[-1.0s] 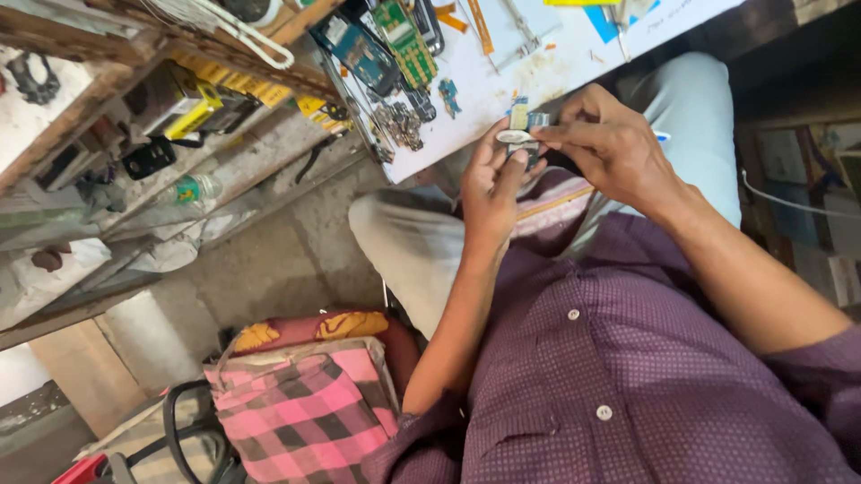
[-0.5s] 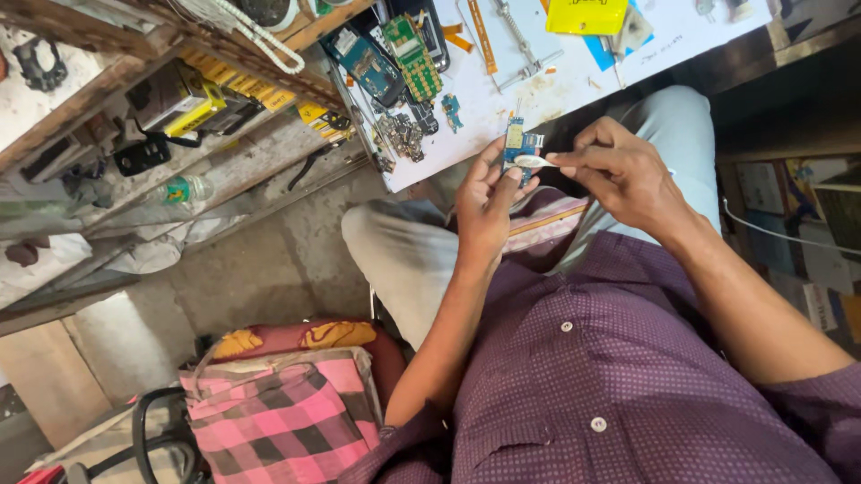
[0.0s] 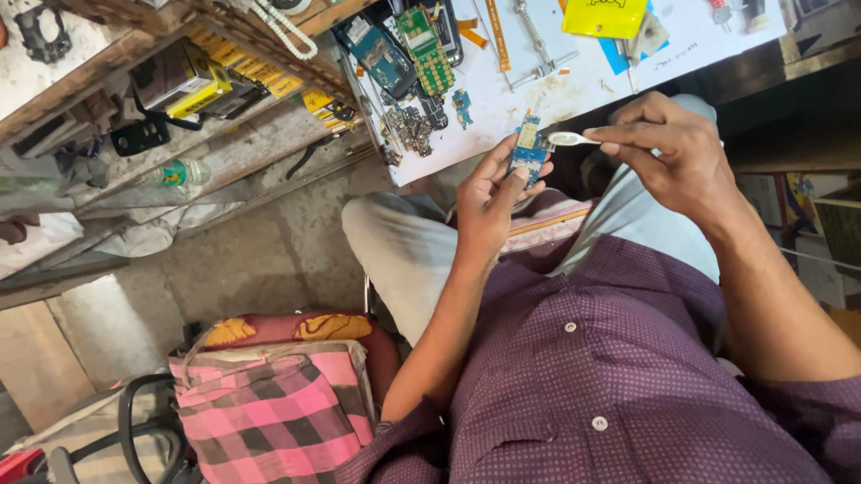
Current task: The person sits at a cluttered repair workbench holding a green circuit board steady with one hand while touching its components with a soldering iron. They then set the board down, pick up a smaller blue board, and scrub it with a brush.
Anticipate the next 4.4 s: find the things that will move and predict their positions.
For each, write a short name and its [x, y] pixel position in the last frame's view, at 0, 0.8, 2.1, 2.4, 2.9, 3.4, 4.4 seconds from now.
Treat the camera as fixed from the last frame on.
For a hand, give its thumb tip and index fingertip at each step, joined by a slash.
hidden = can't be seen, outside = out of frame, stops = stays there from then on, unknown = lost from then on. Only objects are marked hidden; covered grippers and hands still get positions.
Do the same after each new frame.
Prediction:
white and blue toothbrush: [630, 141] [623, 123] [590, 146] stops
right hand: [610, 151]/[595, 131] [613, 144]/[575, 143] [556, 148]/[550, 136] [558, 148]/[551, 136] [556, 142]/[558, 142] [554, 146]/[558, 144] [563, 147]/[560, 139]

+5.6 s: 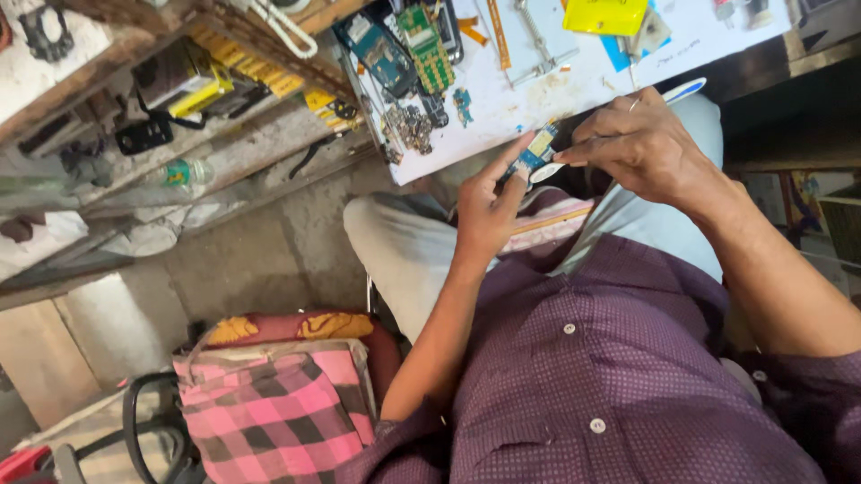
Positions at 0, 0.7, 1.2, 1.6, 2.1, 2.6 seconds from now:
small blue circuit board: [534, 153] [532, 154] [520, 139] [516, 126] [507, 116] [498, 104]
white and blue toothbrush: [619, 129] [619, 107] [608, 113] [659, 76] [701, 2] outside
left hand: [523, 173]/[528, 132] [521, 172]/[523, 131] [519, 161]/[506, 124] [516, 150]/[506, 122] [513, 139]/[493, 120] [510, 124]/[484, 97]
right hand: [593, 151]/[570, 146] [577, 141]/[558, 140] [571, 134]/[558, 134] [603, 81]/[595, 75] [692, 13]/outside outside

